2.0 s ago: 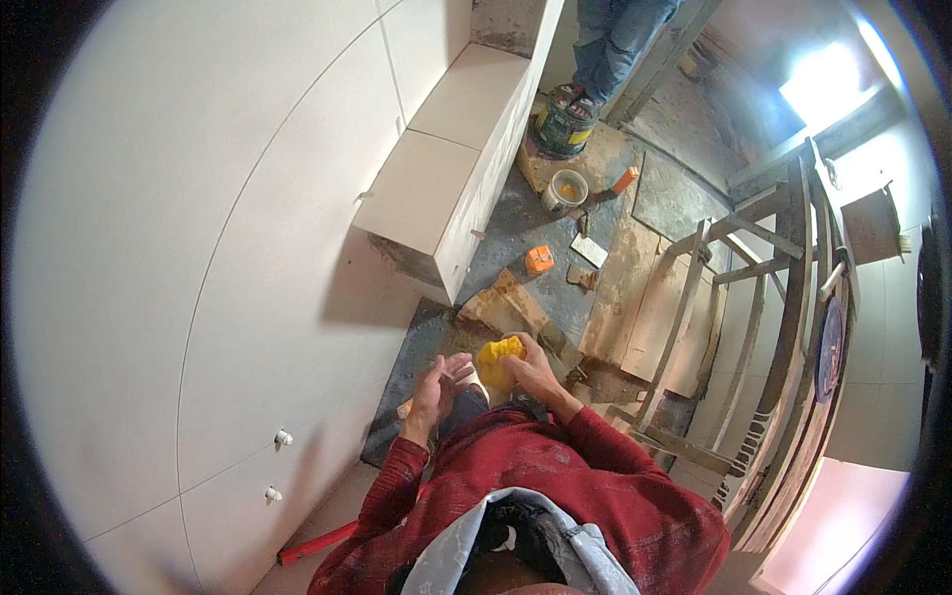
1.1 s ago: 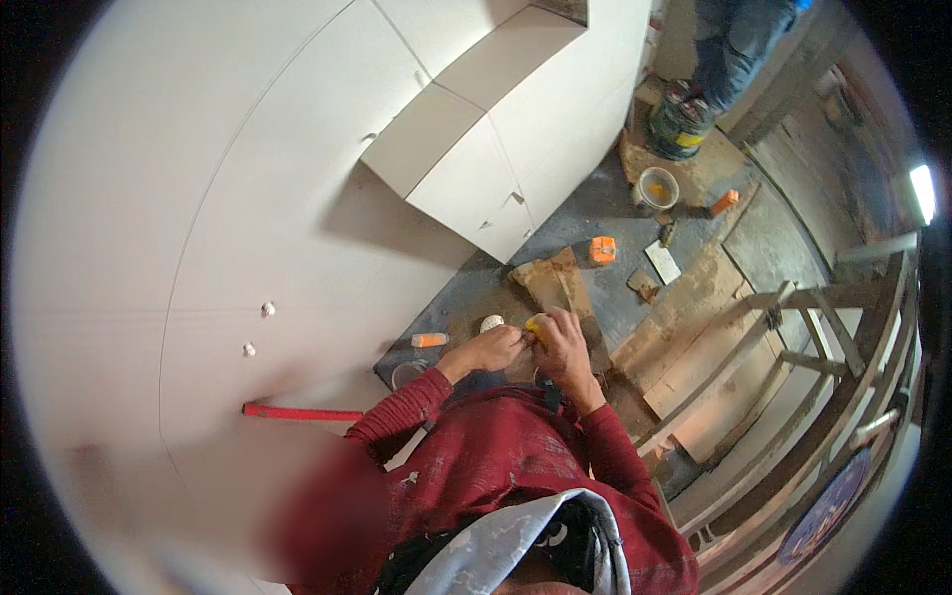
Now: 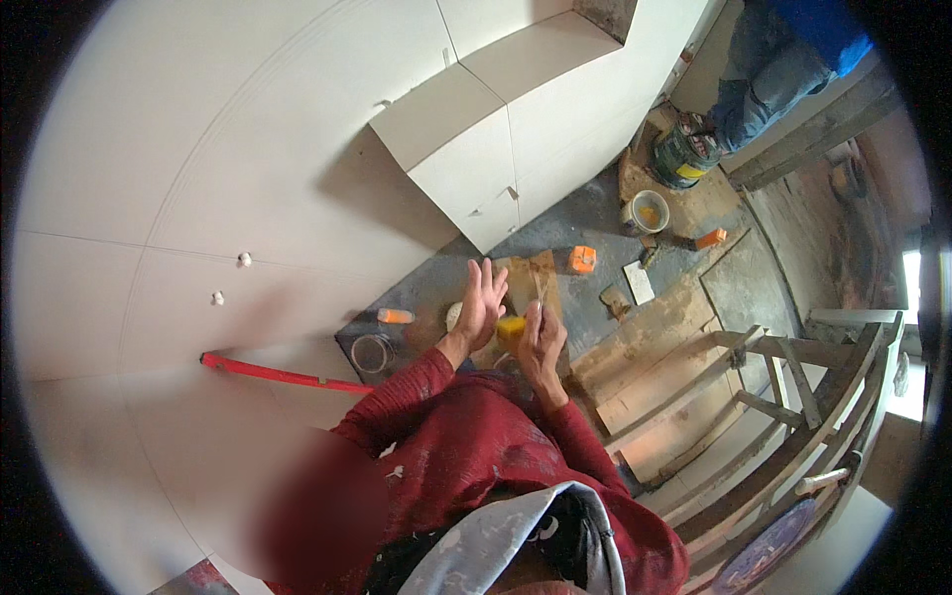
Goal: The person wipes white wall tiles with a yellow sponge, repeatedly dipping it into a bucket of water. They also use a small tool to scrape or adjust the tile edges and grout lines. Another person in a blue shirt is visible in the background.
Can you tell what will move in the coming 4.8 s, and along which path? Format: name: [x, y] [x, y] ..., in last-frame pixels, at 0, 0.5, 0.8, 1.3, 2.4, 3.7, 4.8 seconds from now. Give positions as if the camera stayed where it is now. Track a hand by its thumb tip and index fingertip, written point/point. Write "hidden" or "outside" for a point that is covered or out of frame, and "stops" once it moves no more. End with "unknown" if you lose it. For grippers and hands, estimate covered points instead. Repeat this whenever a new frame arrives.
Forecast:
yellow sponge: [512, 326] [504, 296] [567, 279] [517, 288] [494, 266] [505, 132] [507, 131]
small thin tile spacer strip: [538, 292] [521, 269] [599, 232] [540, 250] [522, 236] hidden hidden
left hand: [473, 266]/[494, 263] [468, 241]/[512, 238] [503, 280]/[523, 277] [350, 179]/[351, 191] [370, 175]/[368, 192] [383, 167]/[382, 188] [383, 167]/[380, 187]
right hand: [532, 305]/[531, 320] [522, 283]/[526, 290] [586, 244]/[581, 247] [533, 254]/[532, 263] [512, 240]/[514, 248] [482, 143]/[483, 133] [484, 144]/[484, 132]

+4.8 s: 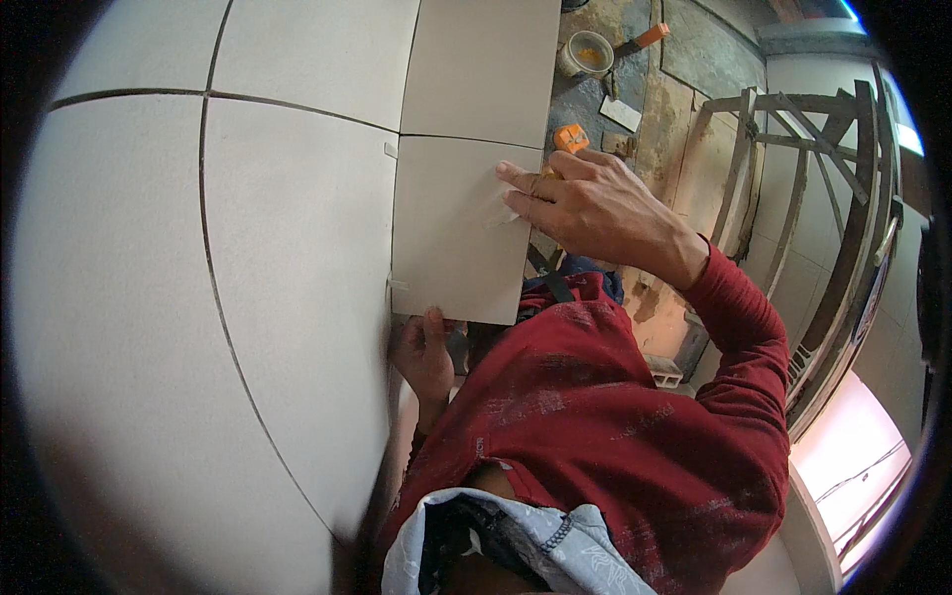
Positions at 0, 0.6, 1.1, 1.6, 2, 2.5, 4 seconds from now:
yellow sponge: [549, 174] hidden hidden hidden hidden [455, 293] hidden
left hand: [430, 310]/[445, 323] [432, 309]/[444, 323] [441, 304]/[451, 326] [440, 302]/[452, 322] [454, 359]/[457, 347] [424, 336]/[414, 318] [462, 344]/[463, 322]
right hand: [544, 216]/[523, 196] [546, 220]/[520, 194] [551, 215]/[526, 193] [550, 211]/[527, 190] [512, 371]/[507, 354] [410, 266]/[423, 248] [481, 347]/[453, 340]

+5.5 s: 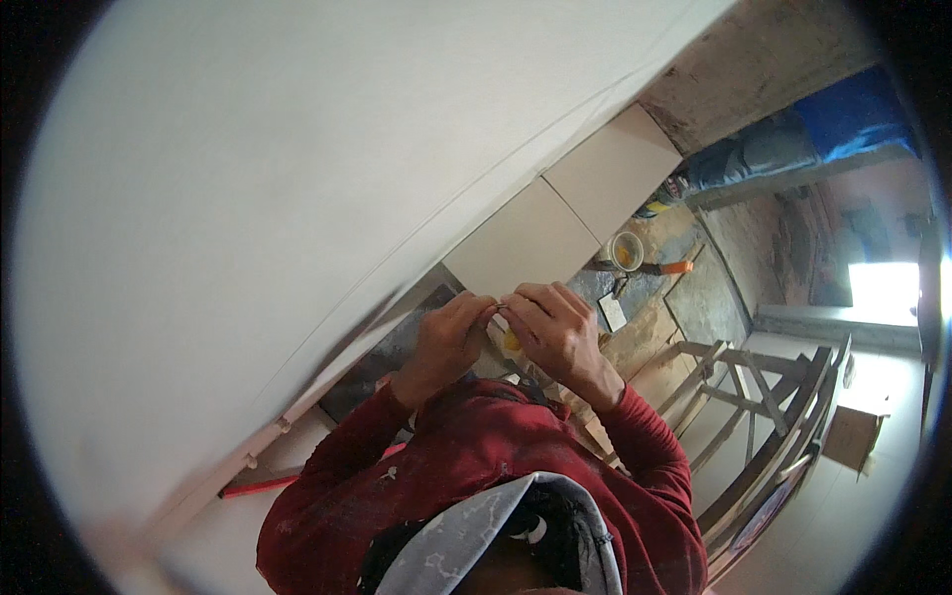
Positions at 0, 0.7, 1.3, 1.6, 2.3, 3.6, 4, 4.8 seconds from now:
yellow sponge: [512, 341] hidden hidden [536, 239] hidden [513, 341] [512, 339] [516, 320]
small thin tile spacer strip: [498, 309] hidden hidden hidden hidden hidden hidden [479, 296]
left hand: [489, 312]/[488, 307] [461, 291]/[457, 298] [470, 281]/[464, 286] [473, 285]/[459, 284] [473, 272]/[467, 281] [486, 317]/[485, 307] [488, 317]/[486, 307] [482, 297]/[479, 290]
right hand: [511, 320]/[511, 307] [496, 262]/[485, 252] [489, 261]/[487, 253] [484, 271]/[487, 265] [496, 246]/[490, 242] [498, 315]/[489, 301] [498, 313]/[494, 303] [500, 299]/[496, 292]

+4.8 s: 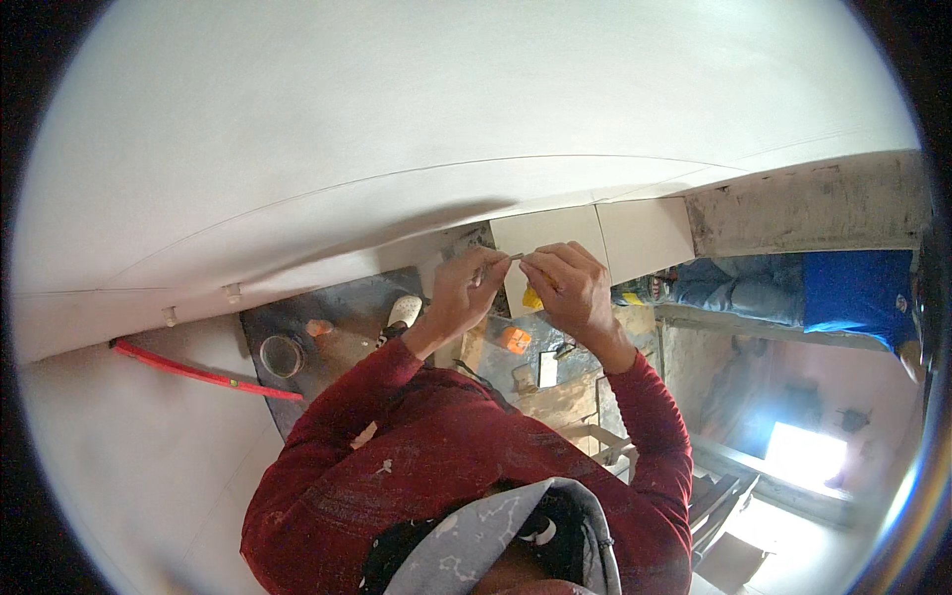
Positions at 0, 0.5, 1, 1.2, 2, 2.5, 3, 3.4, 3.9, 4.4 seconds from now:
yellow sponge: [533, 296] [537, 286] [542, 279] [544, 276] [553, 265] [551, 398] [517, 365] [527, 357] [559, 364] [545, 361]
small thin tile spacer strip: [516, 257] [515, 253] [512, 239] [511, 234] [508, 215] stops
left hand: [506, 266]/[503, 259] [511, 260]/[508, 253] [501, 232]/[491, 240] [505, 233]/[496, 244] [495, 234]/[488, 250] [479, 251]/[459, 270] [476, 246]/[455, 266] [463, 241]/[440, 262] [432, 235]/[416, 262] [437, 250]/[410, 269]
right hand: [528, 271]/[529, 263] [528, 262]/[529, 249] [543, 238]/[530, 218] [525, 235]/[532, 233] [545, 240]/[556, 237] [573, 364]/[564, 371] [534, 333]/[530, 329] [541, 328]/[540, 324] [583, 342]/[579, 343] [569, 344]/[565, 348]

